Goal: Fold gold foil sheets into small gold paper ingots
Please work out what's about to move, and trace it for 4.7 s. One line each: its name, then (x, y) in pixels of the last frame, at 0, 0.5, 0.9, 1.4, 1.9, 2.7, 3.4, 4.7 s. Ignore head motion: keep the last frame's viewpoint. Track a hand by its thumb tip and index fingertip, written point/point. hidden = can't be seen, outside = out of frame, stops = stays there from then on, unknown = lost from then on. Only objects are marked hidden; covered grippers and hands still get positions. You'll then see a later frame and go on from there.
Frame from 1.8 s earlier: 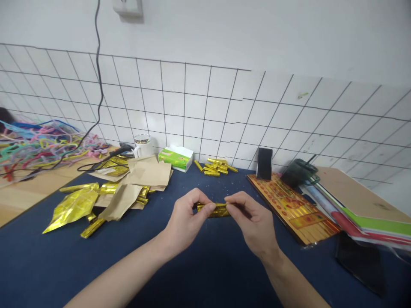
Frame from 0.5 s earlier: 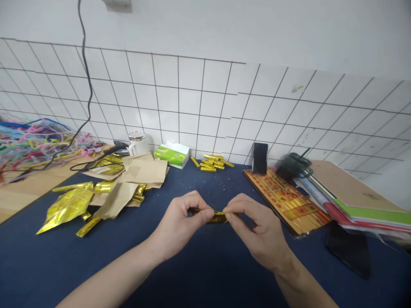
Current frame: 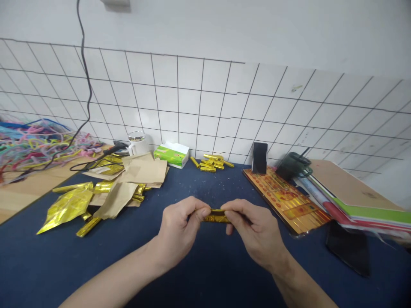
folded gold foil paper: (217, 216) (215, 221) (214, 219) (213, 225) (214, 222) (221, 210) (220, 213) (219, 203)
left hand: (205, 208)/(208, 215) (210, 210)/(210, 216) (203, 205)/(203, 216) (205, 210)/(207, 220) (215, 213)/(210, 223) (215, 220)/(220, 220) (226, 226)/(221, 230) (210, 203)/(207, 187)
right hand: (228, 213)/(220, 215) (223, 218)/(219, 228) (223, 217)/(217, 224) (218, 221)/(220, 236) (220, 222)/(218, 236) (229, 195)/(233, 215) (224, 212)/(229, 221) (229, 208)/(233, 221)

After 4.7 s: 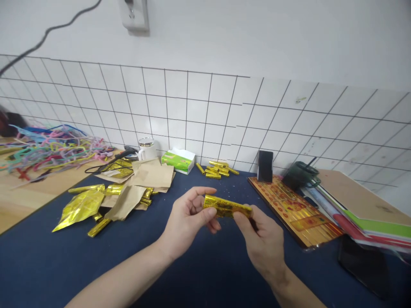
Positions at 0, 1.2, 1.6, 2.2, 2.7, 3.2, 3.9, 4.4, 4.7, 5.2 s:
folded gold foil paper: (227, 208) (229, 210) (228, 209) (234, 214) (227, 218) (229, 218) (214, 218) (212, 216) (209, 216) (207, 219)
left hand: (218, 207)/(215, 192) (216, 207)/(210, 205) (219, 213)/(220, 199) (230, 226)/(226, 215) (235, 228)/(223, 233) (233, 229)/(224, 233) (210, 220)/(205, 223) (208, 219)/(210, 214) (207, 221)/(210, 214) (204, 211)/(205, 218)
right hand: (236, 213)/(240, 227) (242, 213)/(241, 232) (237, 217)/(239, 230) (237, 215)/(232, 224) (227, 223)/(227, 231) (234, 216)/(243, 234) (220, 214)/(230, 226) (218, 212)/(224, 222) (218, 209)/(221, 222) (215, 214)/(215, 219)

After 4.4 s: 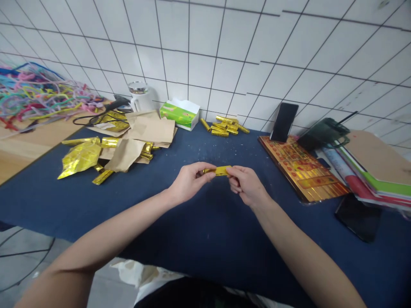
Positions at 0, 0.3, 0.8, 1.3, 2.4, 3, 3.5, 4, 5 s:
folded gold foil paper: (218, 171) (215, 172) (213, 174) (212, 195) (214, 183) (212, 173) (206, 173) (203, 171) (202, 172)
left hand: (214, 174)/(217, 169) (214, 176)/(216, 169) (211, 165)/(211, 173) (213, 190)/(213, 197) (208, 182)/(207, 187) (206, 169)/(207, 173) (201, 166)/(201, 167) (199, 164)/(196, 159) (204, 167)/(204, 167)
right hand: (226, 168)/(231, 177) (226, 165)/(228, 177) (222, 170)/(222, 174) (222, 182)/(222, 188) (223, 177)/(220, 180) (219, 173)/(218, 174) (215, 178)/(210, 176) (200, 192)/(203, 175) (200, 194)/(202, 175)

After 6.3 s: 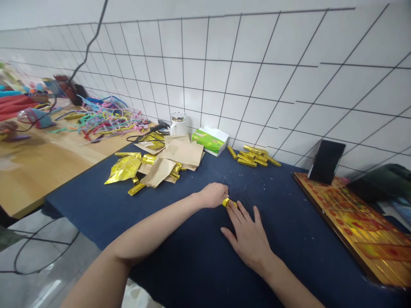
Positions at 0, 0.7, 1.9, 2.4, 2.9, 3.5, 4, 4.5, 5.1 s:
folded gold foil paper: (227, 202) (237, 207) (237, 214) (236, 216) (237, 213) (239, 212) (240, 211) stops
left hand: (226, 195)/(225, 198) (240, 199)/(236, 199) (241, 204)/(239, 206) (238, 205)/(239, 207) (240, 205)/(241, 200) (243, 204)/(238, 208) (244, 205)/(241, 209) (245, 205)/(243, 208) (244, 198)/(239, 200)
right hand: (223, 228)/(224, 205) (242, 209)/(240, 217) (241, 210)/(238, 213) (241, 211)/(240, 216) (241, 209)/(239, 215) (244, 209)/(241, 212) (244, 208)/(239, 210) (244, 207)/(245, 207) (245, 207)/(239, 208)

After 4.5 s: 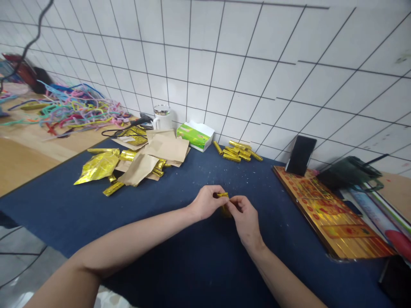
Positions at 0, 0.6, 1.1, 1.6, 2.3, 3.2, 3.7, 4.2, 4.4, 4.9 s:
left hand: (228, 198)/(226, 202) (227, 192)/(223, 194) (226, 194)/(222, 195) (223, 190)/(219, 194) (225, 195)/(223, 194) (223, 191)/(221, 191) (220, 222)/(224, 204) (225, 222)/(229, 201) (222, 220)/(229, 199) (223, 218)/(230, 198)
right hand: (227, 200)/(228, 200) (228, 201)/(223, 201) (226, 202)/(222, 207) (224, 205)/(219, 206) (224, 207)/(222, 208) (223, 211)/(219, 208) (225, 213)/(219, 208) (215, 233)/(218, 206) (215, 234)/(217, 208) (215, 234)/(215, 212)

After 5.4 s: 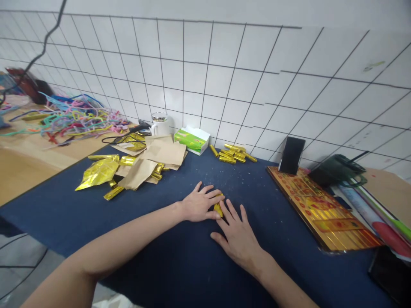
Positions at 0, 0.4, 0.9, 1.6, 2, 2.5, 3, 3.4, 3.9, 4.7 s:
folded gold foil paper: (219, 208) (219, 205) (218, 204) (223, 196) (221, 197) (220, 207) (220, 201) (220, 205) (221, 210) (217, 204)
left hand: (221, 217)/(226, 198) (222, 212)/(226, 196) (216, 220)/(224, 194) (217, 195)/(215, 195) (216, 191)/(216, 189) (218, 195)/(218, 201) (211, 187)/(211, 194) (217, 194)/(217, 200) (218, 195)/(220, 201) (213, 190)/(212, 197)
right hand: (213, 233)/(212, 215) (212, 233)/(212, 212) (217, 215)/(214, 213) (229, 198)/(228, 195) (226, 202)/(228, 199) (223, 202)/(222, 211) (222, 205)/(222, 209) (223, 203)/(222, 208) (224, 202)/(223, 211) (223, 205)/(223, 213)

